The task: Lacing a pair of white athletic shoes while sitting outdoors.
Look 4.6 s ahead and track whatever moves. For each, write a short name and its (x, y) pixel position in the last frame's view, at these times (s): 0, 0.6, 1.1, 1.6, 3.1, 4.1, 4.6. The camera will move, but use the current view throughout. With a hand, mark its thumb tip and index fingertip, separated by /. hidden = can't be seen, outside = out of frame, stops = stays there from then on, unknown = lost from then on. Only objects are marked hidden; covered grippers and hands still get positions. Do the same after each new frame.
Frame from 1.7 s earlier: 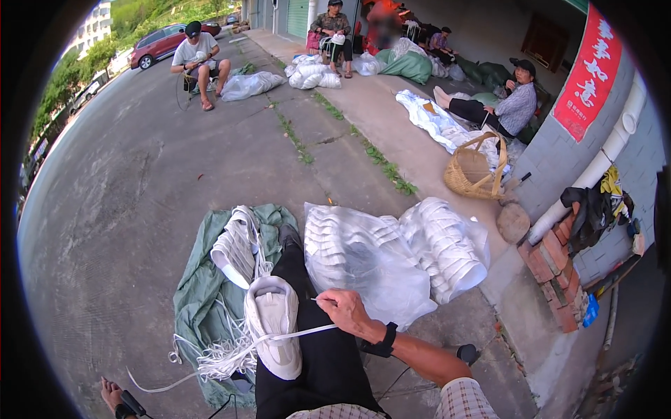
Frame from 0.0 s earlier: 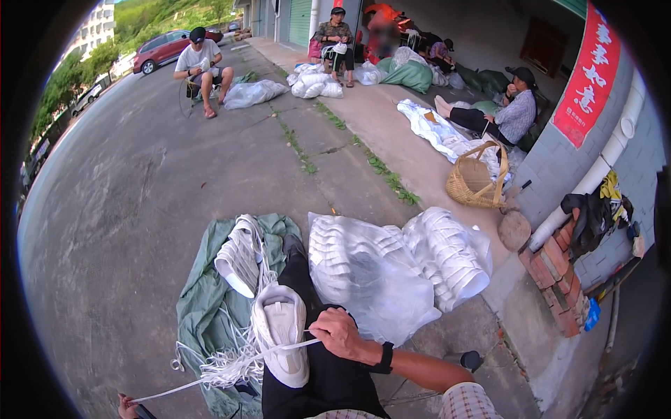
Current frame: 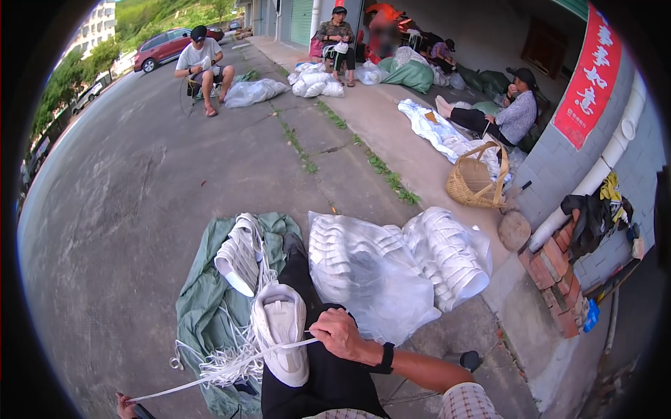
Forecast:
white shoelace: (279, 348) (284, 343) (284, 342) (285, 342) (289, 337) (280, 336) (294, 334)
left hand: (117, 383)/(116, 376) (89, 394)/(89, 394) (145, 347)/(146, 342) (266, 344)/(269, 347) (280, 328)/(275, 330) (275, 314)/(271, 311) (275, 313)/(274, 313)
right hand: (315, 330)/(318, 331) (314, 332)/(318, 334) (308, 335)/(314, 338) (307, 334)/(312, 336) (300, 326)/(304, 327) (294, 327)/(294, 324) (442, 238)/(444, 239)

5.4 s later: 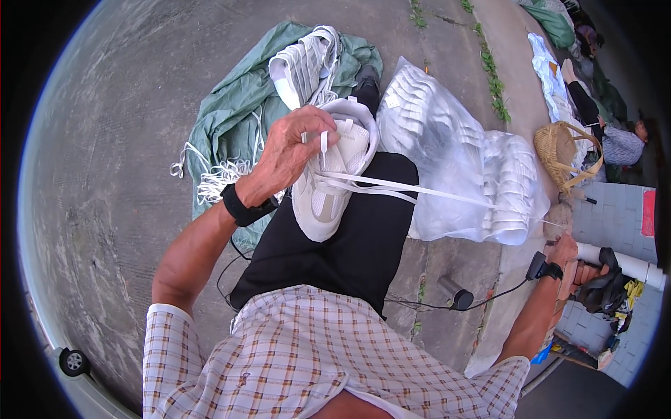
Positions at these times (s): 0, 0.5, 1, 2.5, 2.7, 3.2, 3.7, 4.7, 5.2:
white shoelace: (332, 178) (333, 179) (333, 178) (334, 177) (334, 176) (335, 176) (319, 170) (328, 171) (327, 169)
left hand: (338, 141)/(333, 137) (318, 171)/(307, 178) (308, 175)/(310, 186) (324, 159)/(334, 149) (323, 159)/(329, 151) (279, 131)/(275, 127) unknown
right hand: (563, 230)/(561, 231) (521, 218)/(520, 220) (515, 221)/(513, 223) (353, 181)/(359, 179) (343, 188)/(354, 187) (365, 194)/(365, 183) (357, 187)/(362, 170) (501, 218)/(501, 218) (518, 215)/(516, 216)

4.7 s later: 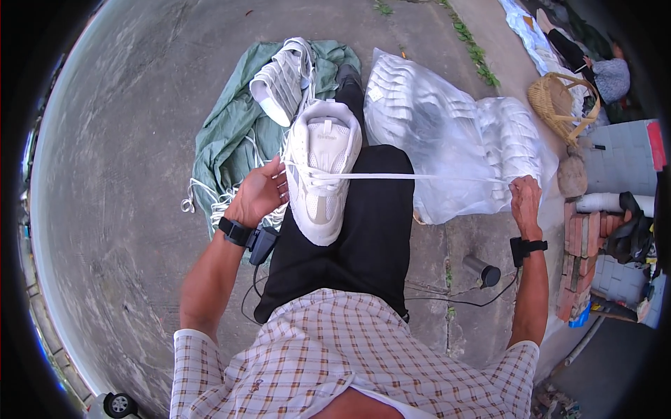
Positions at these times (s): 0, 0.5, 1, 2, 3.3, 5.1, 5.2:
white shoelace: (325, 177) (322, 175) (323, 175) (309, 182) (321, 181) (305, 184) (306, 184)
left hand: (277, 156)/(293, 168) (216, 158)/(223, 157) (111, 162)/(119, 153) (67, 226)/(68, 223) (290, 174)/(293, 178) (309, 133)/(312, 134) (313, 135)/(315, 136)
right hand: (511, 184)/(512, 185) (529, 177)/(527, 179) (559, 184)/(556, 180) (356, 173)/(357, 173) (354, 176)/(357, 179) (319, 172)/(320, 169) (320, 171)/(320, 167)

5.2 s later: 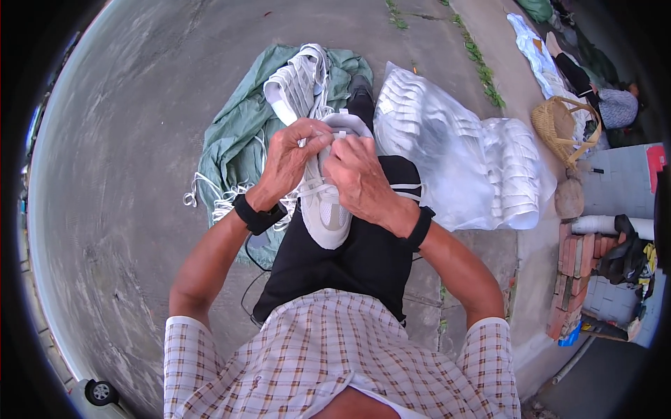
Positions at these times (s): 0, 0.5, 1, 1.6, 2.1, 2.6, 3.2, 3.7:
white shoelace: (317, 188) (336, 181) (337, 184) (337, 184) (337, 185) (341, 184) (323, 174) (334, 179)
left hand: (328, 140)/(329, 142) (331, 144)/(332, 146) (321, 153)/(306, 130) (320, 190)/(310, 186) (316, 165)/(333, 145) (328, 162)/(328, 154) (93, 130)/(91, 132) (219, 125)/(215, 109)
right hand: (331, 176)/(332, 172) (512, 145)/(514, 146) (530, 167)/(531, 170) (526, 175)/(526, 178) (506, 174)/(507, 173) (368, 196)/(374, 194) (364, 198)/(363, 179) (383, 191)/(378, 184)

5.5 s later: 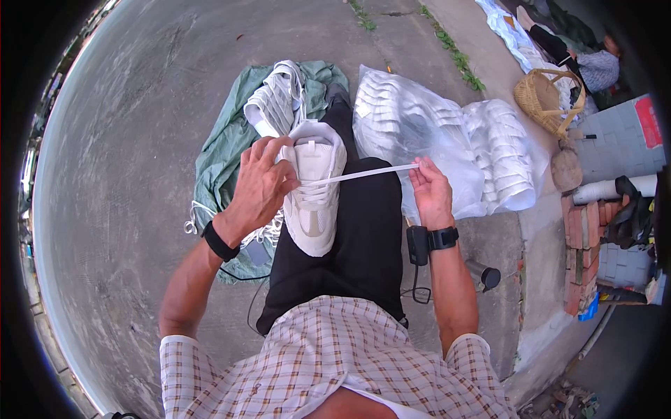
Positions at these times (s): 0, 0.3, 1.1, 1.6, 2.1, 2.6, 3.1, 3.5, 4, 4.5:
white shoelace: (317, 185) (309, 191) (308, 192) (309, 191) (310, 189) (304, 198) (310, 193) (312, 194) (317, 189) (315, 198)
left hand: (296, 185)/(288, 180) (270, 188)/(265, 190) (233, 193)/(238, 199) (188, 186)/(196, 185) (120, 229)/(122, 224) (113, 251)/(115, 246) (226, 182)/(231, 176) (286, 193)/(289, 196) (292, 186)/(291, 180) (290, 196)/(292, 189)
right hand: (422, 162)/(422, 156) (465, 171)/(463, 166) (526, 209)/(523, 205) (533, 205)/(531, 205) (449, 166)/(447, 166) (347, 187)/(350, 191) (342, 184)/(344, 188) (343, 185)/(347, 185) (347, 183)/(347, 178) (336, 190)/(343, 185)

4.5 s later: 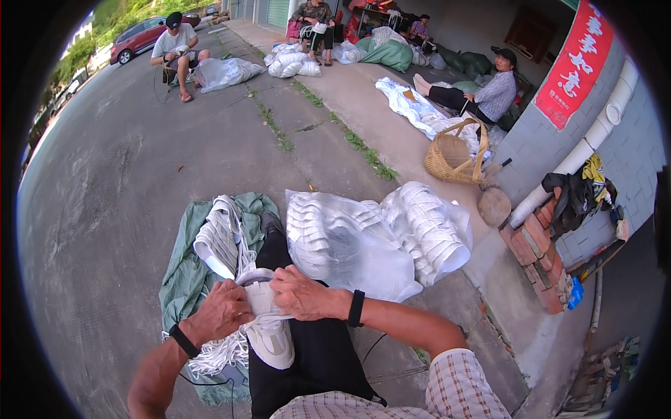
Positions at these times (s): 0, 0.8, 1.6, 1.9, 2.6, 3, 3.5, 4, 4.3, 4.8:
white shoelace: (268, 321) (268, 315) (268, 319) (267, 321) (255, 324) (256, 321) (268, 309) (269, 317) stops
left hand: (248, 322)/(248, 316) (254, 307)/(250, 305) (249, 283)/(252, 290) (245, 282)/(250, 286) (239, 282)/(243, 286) (240, 281)/(244, 284) (254, 294)/(252, 295) (248, 313)/(247, 311) (247, 313)/(246, 313) (255, 308)/(253, 305)
right hand: (283, 310)/(288, 306) (271, 300)/(272, 297) (283, 305)/(281, 304) (278, 306)/(276, 305) (265, 310)/(262, 304) (247, 306)/(250, 304) (217, 239)/(218, 245) (263, 289)/(263, 279) (268, 296)/(267, 288) (274, 299)/(274, 293)

